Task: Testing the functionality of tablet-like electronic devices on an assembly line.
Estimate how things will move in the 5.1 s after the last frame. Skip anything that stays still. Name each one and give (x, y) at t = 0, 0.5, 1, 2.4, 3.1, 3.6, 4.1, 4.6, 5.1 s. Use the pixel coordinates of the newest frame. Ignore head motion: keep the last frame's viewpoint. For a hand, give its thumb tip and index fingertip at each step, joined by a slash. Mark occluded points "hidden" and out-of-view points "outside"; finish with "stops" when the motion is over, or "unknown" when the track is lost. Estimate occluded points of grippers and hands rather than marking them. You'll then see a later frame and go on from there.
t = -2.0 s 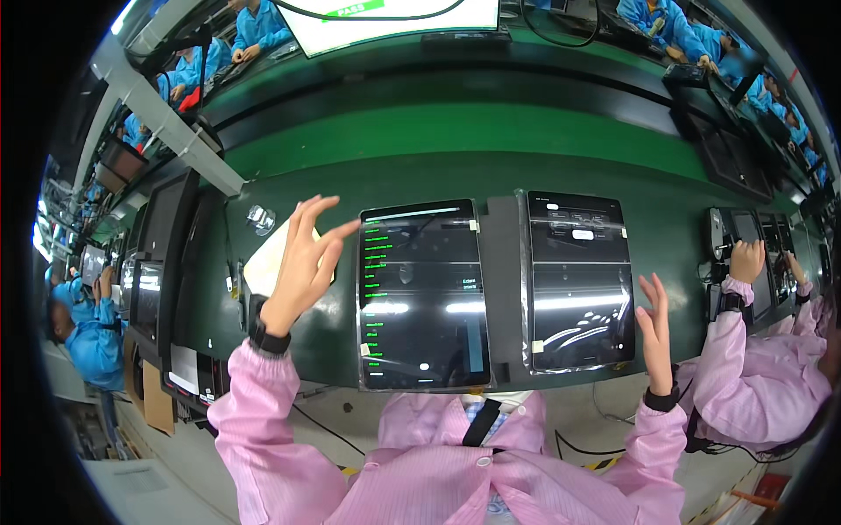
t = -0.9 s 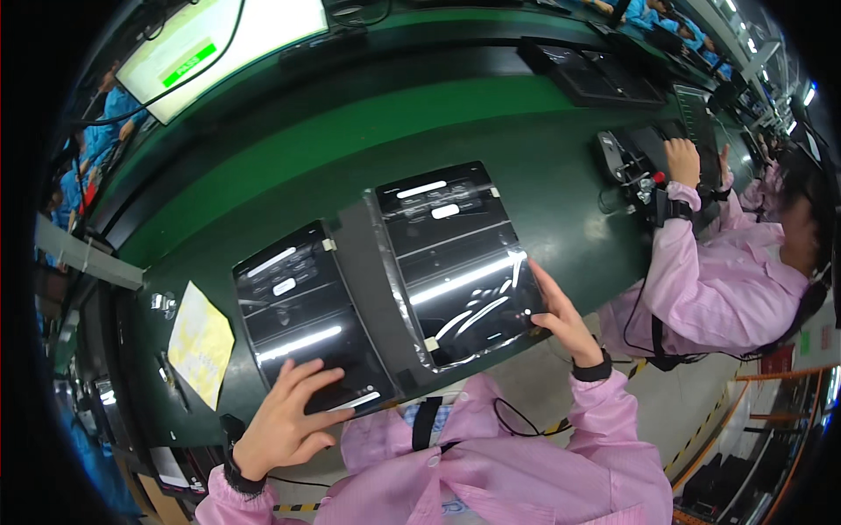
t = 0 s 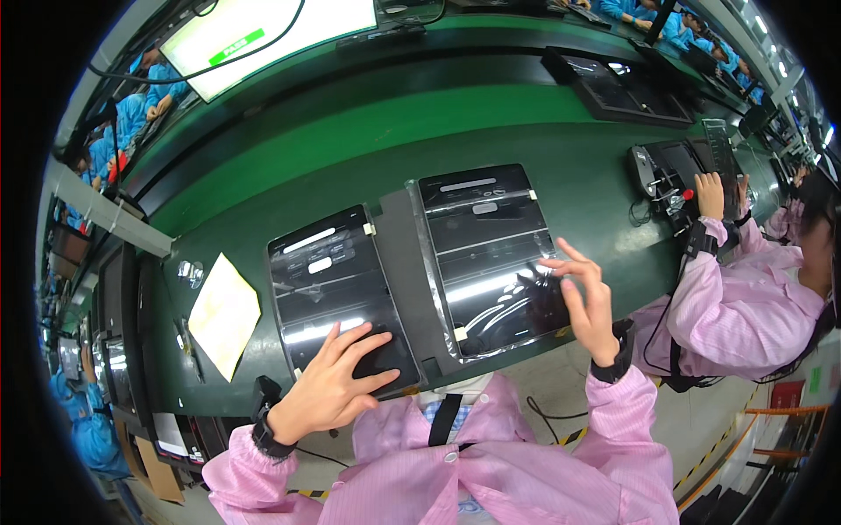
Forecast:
small yellow test card: hidden hidden hidden hidden hidden (556, 331) (508, 358) (452, 385) (416, 389)
left hand: (385, 406)/(398, 380) (292, 332)/(316, 314) (296, 318)/(319, 305) (348, 323)/(362, 306) (369, 353)/(383, 314) (480, 340)/(481, 308) (403, 358)/(412, 315) (403, 373)/(399, 327) (406, 374)/(395, 325)
right hand: (567, 282)/(559, 274) (514, 258)/(509, 254) (549, 255)/(543, 255) (550, 262)/(543, 254) (601, 283)/(597, 286) (561, 335)/(550, 340) (421, 392)/(414, 383) (441, 397)/(434, 399) (424, 403)/(421, 404)

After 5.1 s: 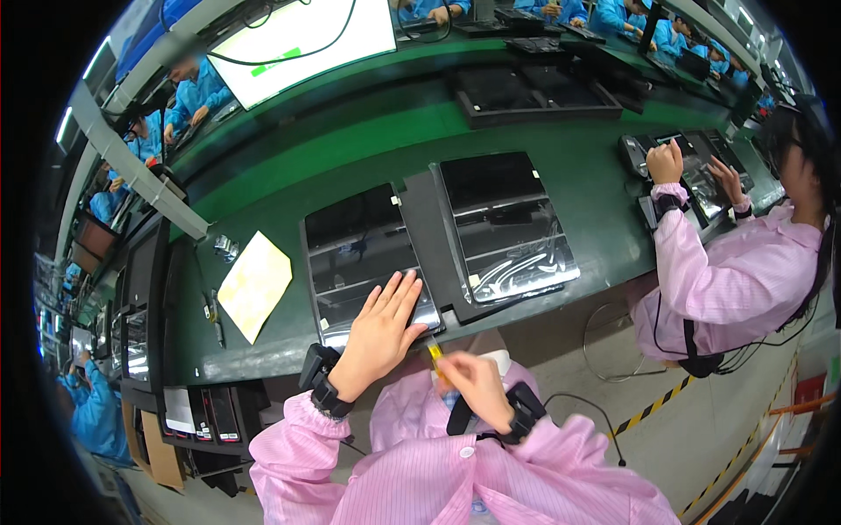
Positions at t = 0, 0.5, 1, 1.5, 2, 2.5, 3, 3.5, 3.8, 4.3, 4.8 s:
dark foam tray: (427, 247) (418, 227) (319, 161) (298, 132) (297, 116) stops
black tablet: (367, 265) (348, 248) (272, 179) (259, 149) (266, 130) stops
black tablet: (506, 226) (491, 214) (372, 146) (340, 118) (342, 98) stops
dark foam tray: (532, 92) (532, 92) (532, 92) (532, 92) (501, 73) (491, 93) (491, 235) (482, 244) stops
black tablet: (497, 89) (497, 89) (497, 89) (497, 89) (458, 86) (439, 105) (424, 250) (421, 262) (419, 271) (425, 282) (421, 274)
black tablet: (566, 89) (566, 89) (566, 89) (566, 89) (534, 67) (533, 82) (552, 224) (545, 232) stops
small yellow test card: (435, 352) (589, 272) (545, 255) (557, 252) (574, 261) (609, 248) (591, 278) (573, 321) (607, 310) (603, 279) (619, 263)
small yellow test card: (438, 357) (585, 288) (545, 263) (558, 257) (573, 267) (609, 253) (589, 281) (573, 323) (607, 312) (603, 285) (619, 269)
left hand: (426, 329)/(416, 281) (465, 315)/(443, 262) (348, 235)/(330, 192) (301, 189)/(297, 156) (492, 137)/(492, 120) (478, 155)/(478, 143) (476, 352)/(481, 326) (476, 296)/(469, 277) (477, 294)/(452, 292) (488, 312)/(462, 310) (507, 275)/(504, 277)
right hand: (442, 365)/(439, 369) (590, 280)/(580, 281) (547, 264)/(540, 265) (559, 258)/(552, 261) (573, 273)/(566, 276) (607, 260)/(600, 263) (589, 288)/(586, 289) (563, 326)/(566, 327) (601, 317)/(599, 318) (606, 290)/(600, 293) (624, 273)/(614, 280)

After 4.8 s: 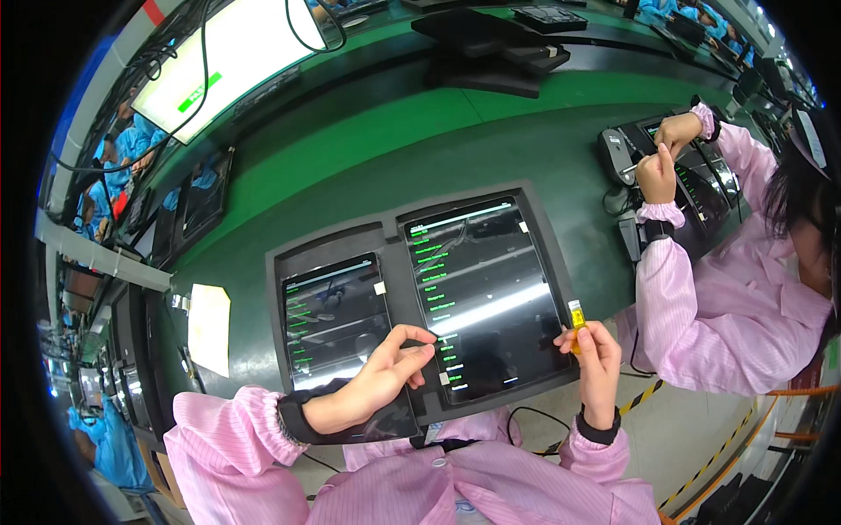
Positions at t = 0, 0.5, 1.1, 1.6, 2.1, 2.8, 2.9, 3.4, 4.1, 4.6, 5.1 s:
small yellow test card: (577, 316) (546, 451) (459, 429) (442, 420) (424, 415) (425, 415) (423, 413) (430, 409) (420, 402) (510, 390) (562, 352)
small yellow test card: (577, 322) (536, 456) (437, 433) (428, 421) (415, 416) (418, 416) (416, 413) (411, 410) stops
left hand: (428, 349)/(431, 342) (213, 323)/(222, 294) (176, 318)/(180, 297) (156, 298)/(156, 275) (194, 316)/(198, 289) (210, 331)/(214, 303) (217, 338)/(222, 309) (407, 422)/(405, 388) (394, 406)/(388, 381) (301, 413)/(311, 394) (255, 364)/(276, 314)
right hand: (581, 330)/(569, 336) (548, 434)/(542, 426) (438, 439)/(440, 437) (439, 430)/(439, 432) (424, 426)/(419, 428) (428, 424)/(422, 426) (424, 423)/(420, 425) (429, 401)/(424, 394) (430, 393)/(424, 390) (507, 399)/(507, 393) (566, 361)/(557, 364)

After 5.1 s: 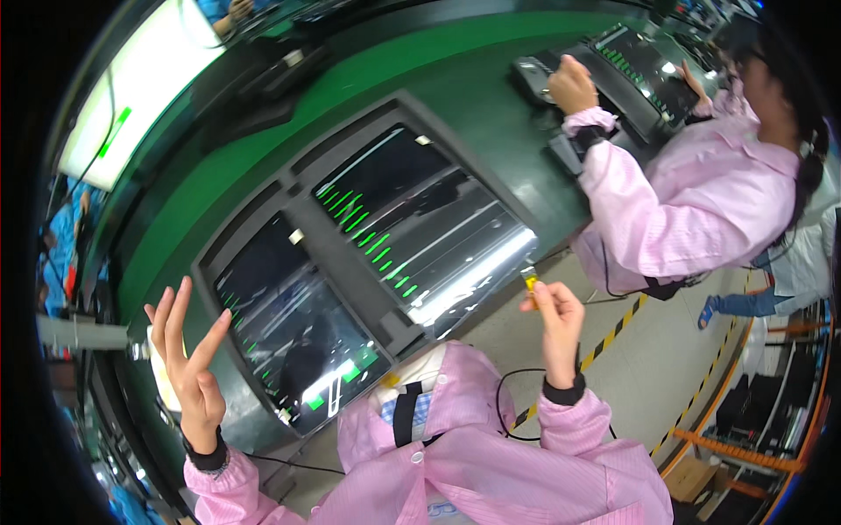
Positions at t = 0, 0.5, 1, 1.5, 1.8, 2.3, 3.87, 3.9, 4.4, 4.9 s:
black tablet: (423, 228) (423, 228) (423, 228) (420, 229) (422, 231) (419, 231) (386, 260) stops
left hand: (208, 371)/(222, 315) (244, 326)/(259, 278) (266, 239)/(281, 211) (344, 168)/(331, 155) (344, 160)/(338, 159) (330, 147)/(333, 151) (209, 259)/(230, 202) (198, 284)/(220, 221) (191, 422)/(188, 375) (195, 356)/(190, 332)
right hand: (537, 286)/(529, 293) (538, 267)/(530, 279) (527, 262)/(521, 271) (526, 278)/(528, 246) (519, 270)/(526, 248) (524, 262)/(524, 247) (452, 314)/(432, 299) (450, 313)/(431, 299) (537, 192)/(522, 174) (507, 221)/(496, 195)

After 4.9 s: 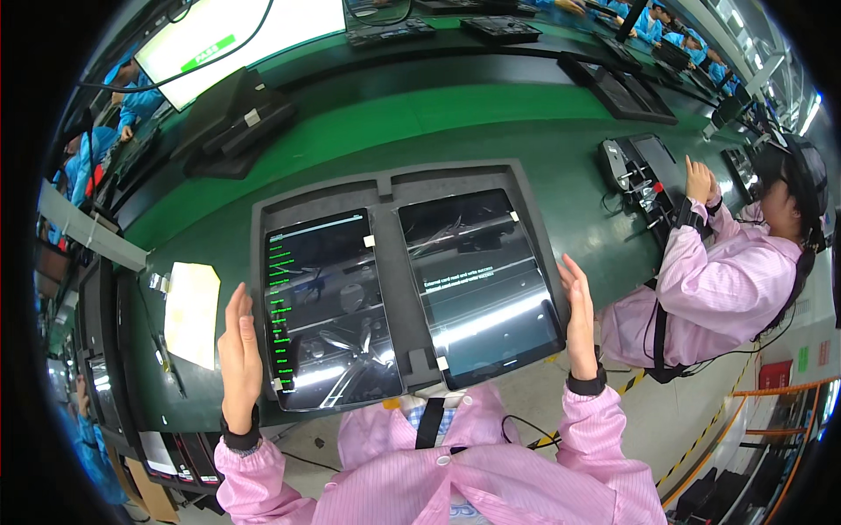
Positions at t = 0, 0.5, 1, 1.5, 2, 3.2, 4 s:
left hand: (240, 314)/(238, 287) (251, 315)/(241, 289) (244, 297)/(248, 271) (271, 310)/(291, 314) (300, 375)/(307, 366) (283, 341)/(297, 320) (327, 335)/(337, 309)
right hand: (577, 280)/(568, 255) (499, 366)/(476, 347) (510, 312)/(491, 290) (526, 264)/(517, 265) (557, 356)/(551, 359) (572, 320)/(580, 281) (511, 288)/(503, 280)

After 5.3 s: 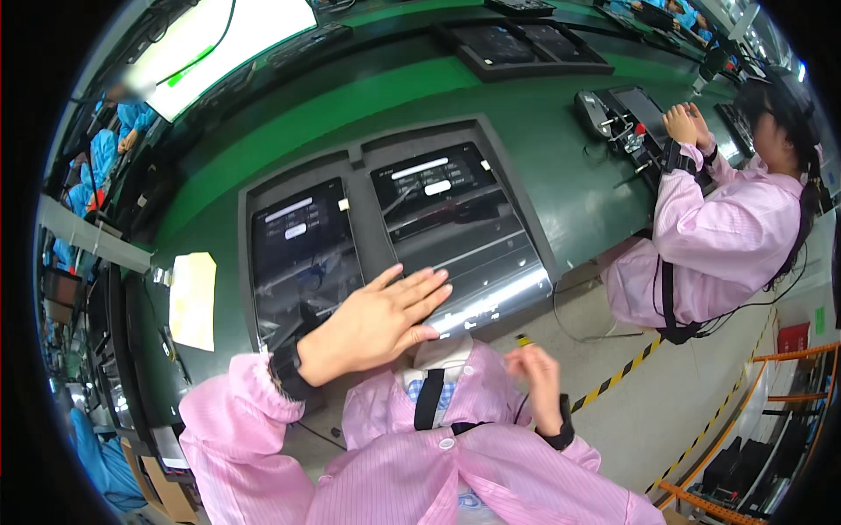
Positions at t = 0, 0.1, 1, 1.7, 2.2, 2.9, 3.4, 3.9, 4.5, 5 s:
dark foam tray: (374, 236) (374, 236) (372, 247) (278, 120) (267, 118) (232, 124) stops
black tablet: (307, 269) (307, 269) (298, 278) (236, 147) (228, 139) (201, 146) stops
black tablet: (460, 239) (460, 239) (452, 236) (326, 95) (307, 91) (269, 99) stops
foam tray with two tablets: (526, 46) (526, 46) (526, 46) (526, 46) (526, 46) (526, 46) (526, 46) (526, 46) (451, 23) (429, 68)
small yellow test card: (523, 341) (468, 366) (513, 250) (306, 97) (310, 91) (573, 179) (548, 236) (554, 239) (545, 254) (574, 236)
small yellow test card: hidden hidden (507, 254) (301, 96) (306, 89) (572, 179) (546, 236) (553, 237) (548, 246) (575, 230)
left hand: (432, 335)/(447, 287) (430, 333)/(445, 284) (376, 359)/(360, 295) (270, 173)/(264, 143) (264, 173)/(243, 147) (154, 293)/(160, 273) (157, 288)/(163, 283) (364, 106)/(365, 97) (411, 105)/(405, 93) (397, 205)/(393, 190)
right hand: (523, 346)/(505, 353) (472, 373)/(456, 365) (509, 263)/(498, 269) (307, 109)/(318, 112) (308, 98)/(314, 109) (573, 188)/(552, 199) (549, 247)/(528, 255) (557, 246)/(545, 265) (544, 257)/(538, 275) (577, 243)/(559, 250)

